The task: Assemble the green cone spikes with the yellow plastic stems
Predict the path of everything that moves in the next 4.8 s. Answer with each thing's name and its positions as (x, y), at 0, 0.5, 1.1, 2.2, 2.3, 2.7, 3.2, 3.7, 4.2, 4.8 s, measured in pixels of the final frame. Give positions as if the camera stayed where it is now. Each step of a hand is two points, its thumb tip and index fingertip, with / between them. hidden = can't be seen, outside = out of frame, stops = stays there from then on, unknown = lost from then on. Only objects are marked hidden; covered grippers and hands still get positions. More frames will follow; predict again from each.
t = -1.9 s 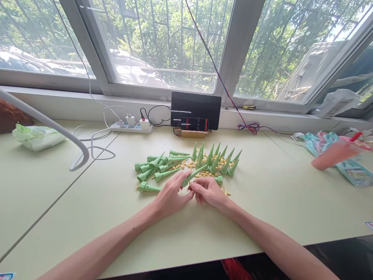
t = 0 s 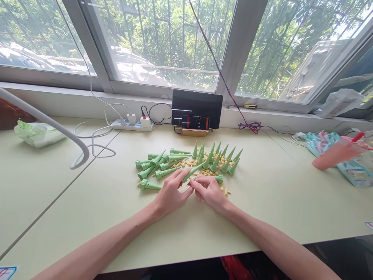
right hand: (191, 181)/(194, 195) (192, 182)/(199, 198) (192, 180)/(191, 194) (193, 179)/(190, 191) (193, 179)/(189, 191) (191, 183)/(191, 192) (192, 180)/(191, 192) (193, 180)/(191, 190) (193, 180)/(201, 199) (193, 178)/(191, 189)

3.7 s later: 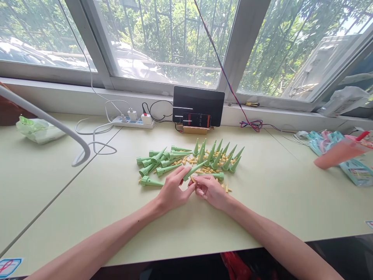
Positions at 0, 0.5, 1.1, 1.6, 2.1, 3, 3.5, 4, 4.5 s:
right hand: (194, 177)/(192, 187) (194, 177)/(201, 196) (194, 175)/(191, 186) (194, 177)/(202, 197) (194, 176)/(190, 185) (194, 177)/(195, 188) stops

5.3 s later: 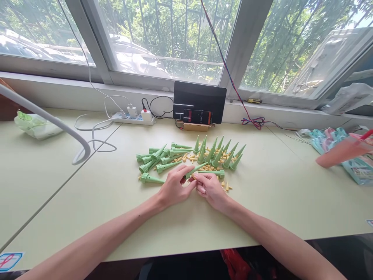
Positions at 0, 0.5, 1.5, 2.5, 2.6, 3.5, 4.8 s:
green cone spike: (194, 170) (195, 169) (197, 167) (195, 168) (195, 168) (192, 168) (185, 170)
left hand: (195, 180)/(198, 169) (196, 180)/(198, 169) (193, 170)/(196, 171) (196, 174)/(197, 167) (196, 175)/(197, 166) (191, 175)/(195, 166) (185, 169)/(185, 173)
right hand: (194, 174)/(192, 184) (194, 174)/(195, 185) (193, 175)/(196, 179) (201, 167)/(198, 176) (202, 165)/(199, 176) (196, 173)/(194, 172) (212, 167)/(207, 166)

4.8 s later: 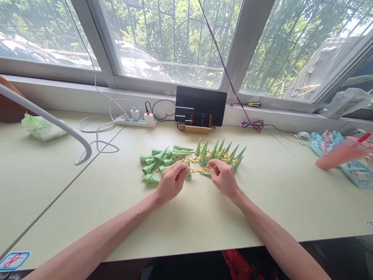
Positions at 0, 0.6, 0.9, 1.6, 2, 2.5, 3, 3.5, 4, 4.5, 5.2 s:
left hand: (187, 170)/(188, 174) (199, 192)/(191, 199) (199, 193)/(196, 200) (199, 193)/(194, 201) (200, 190)/(189, 199) (189, 171)/(183, 166) (189, 173)/(190, 174) (189, 171)/(189, 170) (189, 171)/(188, 172) (191, 173)/(191, 170) (192, 178)/(195, 168)
right hand: (214, 168)/(209, 168) (213, 168)/(207, 169) (213, 168)/(207, 168) (212, 169)/(208, 169) (211, 167)/(208, 166) (203, 172)/(201, 169) (203, 171)/(202, 166) (202, 171)/(201, 164) (200, 173)/(199, 166) (197, 176)/(197, 166) (198, 176)/(197, 174)

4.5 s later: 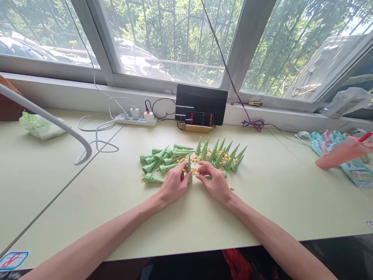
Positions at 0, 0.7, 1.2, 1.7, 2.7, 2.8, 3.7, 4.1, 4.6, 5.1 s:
right hand: (197, 175)/(197, 165) (198, 176)/(197, 173) (198, 176)/(197, 174) (198, 175)/(197, 175) (197, 177)/(196, 173) (197, 177)/(196, 174) (196, 177)/(194, 177) (197, 174)/(201, 186) (195, 177)/(197, 177) (197, 173)/(201, 184)

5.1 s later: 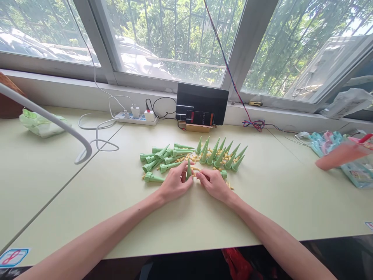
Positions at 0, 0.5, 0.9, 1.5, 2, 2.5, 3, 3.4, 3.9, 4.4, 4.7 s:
left hand: (191, 178)/(195, 166) (193, 177)/(196, 167) (192, 178)/(196, 167) (193, 178)/(196, 168) (193, 177)/(195, 168) (193, 177)/(195, 168) (192, 177)/(195, 169) (193, 178)/(196, 170) (193, 176)/(195, 167) (195, 177)/(195, 174) (195, 178)/(195, 176)

